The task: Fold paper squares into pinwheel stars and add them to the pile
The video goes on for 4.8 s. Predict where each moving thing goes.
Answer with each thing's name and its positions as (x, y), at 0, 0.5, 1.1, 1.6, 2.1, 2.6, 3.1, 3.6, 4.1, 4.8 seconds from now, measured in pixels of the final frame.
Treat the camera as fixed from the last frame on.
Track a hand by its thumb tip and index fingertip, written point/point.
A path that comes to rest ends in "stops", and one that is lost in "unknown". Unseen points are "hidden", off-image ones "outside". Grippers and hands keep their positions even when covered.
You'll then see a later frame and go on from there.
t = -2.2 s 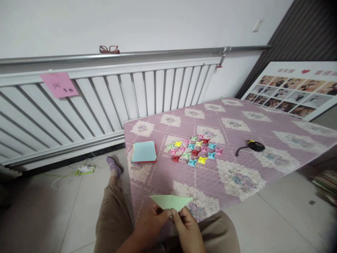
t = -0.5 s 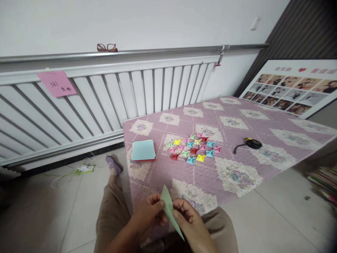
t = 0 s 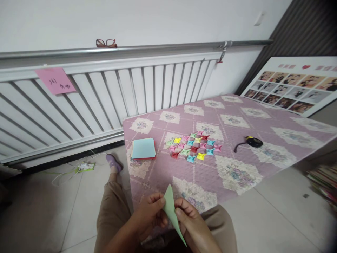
light green folded paper: (172, 210) (171, 211) (173, 211) (171, 212) (171, 217) (170, 218) (171, 222) (173, 218) (174, 223) (173, 210)
left hand: (168, 197)/(166, 203) (167, 198)/(166, 205) (168, 197)/(166, 204) (167, 200)/(167, 201) (170, 204)/(172, 207) (169, 204)/(172, 198) (171, 213)/(175, 212) (166, 215)/(166, 221) unknown
right hand: (177, 207)/(171, 210) (175, 207)/(171, 209) (175, 205)/(179, 211) (180, 221)/(165, 221) (177, 222)/(166, 223) (177, 225)/(166, 223) (176, 226)/(168, 226) (181, 227)/(174, 228) (173, 226)/(164, 225) (176, 223)/(175, 227)

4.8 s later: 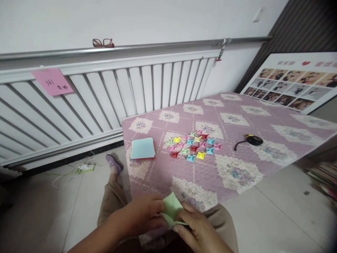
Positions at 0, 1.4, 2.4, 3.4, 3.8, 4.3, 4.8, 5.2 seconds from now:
light green folded paper: (172, 211) (180, 208) (181, 212) (180, 211) (177, 210) (178, 207) (180, 205) (168, 200)
left hand: (165, 219)/(166, 221) (180, 219)/(177, 223) (180, 221)/(174, 227) (174, 201)/(173, 206) (169, 192)/(167, 201) (171, 199)/(167, 210) (169, 211)/(167, 216) (156, 204)/(158, 207)
right hand: (175, 224)/(175, 228) (182, 204)/(179, 206) (188, 200)/(188, 195) (186, 200)/(186, 209) (183, 200)/(183, 209) (184, 197)/(183, 206) (186, 194)/(186, 202) (175, 193)/(176, 202)

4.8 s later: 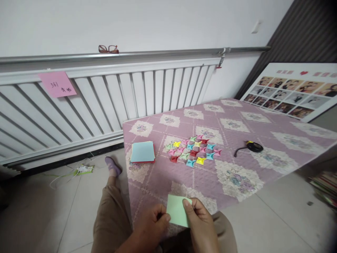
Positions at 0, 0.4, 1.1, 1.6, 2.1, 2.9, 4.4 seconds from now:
light green folded paper: (179, 211) (166, 205) (164, 205) stops
left hand: (167, 217)/(165, 222) (155, 209)/(156, 212) (159, 227)/(163, 205) (159, 241)/(163, 208) (158, 240)/(162, 210) (156, 245)/(159, 207) (149, 205)/(153, 201)
right hand: (184, 199)/(185, 208) (174, 198)/(175, 208) (171, 198)/(171, 203) (160, 214)/(156, 197) (156, 221)/(155, 196) (166, 240)/(163, 210) (161, 228)/(160, 214)

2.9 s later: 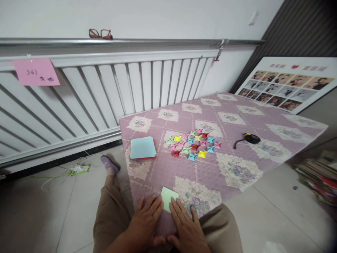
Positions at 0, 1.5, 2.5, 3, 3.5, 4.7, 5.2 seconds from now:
light green folded paper: (168, 200) (168, 198) (164, 207) stops
left hand: (164, 242)/(164, 203) (154, 203)/(157, 198) (154, 206)/(153, 203) (159, 203)/(159, 198) (158, 206)/(160, 204) (156, 208)/(158, 209) (155, 210)/(158, 209)
right hand: (172, 236)/(167, 205) (167, 224)/(166, 210) (169, 212)/(167, 199) (170, 211)/(168, 194) (172, 208)/(170, 205) (173, 208)/(172, 212) (173, 208)/(172, 212)

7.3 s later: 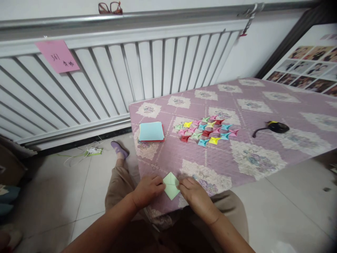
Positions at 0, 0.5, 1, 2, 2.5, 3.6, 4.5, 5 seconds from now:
left hand: (162, 187)/(162, 188) (163, 188)/(163, 188) (165, 189)/(166, 188) (164, 190)/(169, 186) (161, 189)/(165, 185) (174, 216)/(175, 191) (173, 212)/(176, 193) (172, 211)/(176, 193)
right hand: (178, 188)/(179, 191) (180, 188)/(178, 190) (180, 190)/(177, 190) (176, 195)/(169, 187) (169, 196)/(168, 187) (179, 200)/(174, 190) (175, 178)/(173, 174) (176, 176)/(173, 173)

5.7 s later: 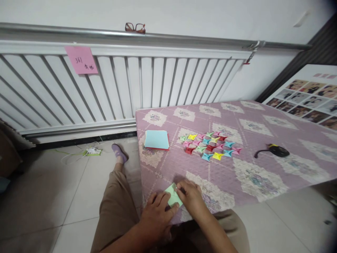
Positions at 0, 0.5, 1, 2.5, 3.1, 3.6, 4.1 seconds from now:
left hand: (173, 225)/(178, 205) (175, 232)/(177, 203) (169, 203)/(174, 196) (171, 216)/(176, 204) (169, 219)/(176, 209) (167, 220)/(176, 209) (164, 202)/(170, 192)
right hand: (178, 189)/(177, 191) (180, 196)/(180, 198) (180, 199)/(179, 201) (183, 211)/(178, 200) (188, 217)/(184, 204) (179, 197)/(180, 201) (181, 199)/(183, 194)

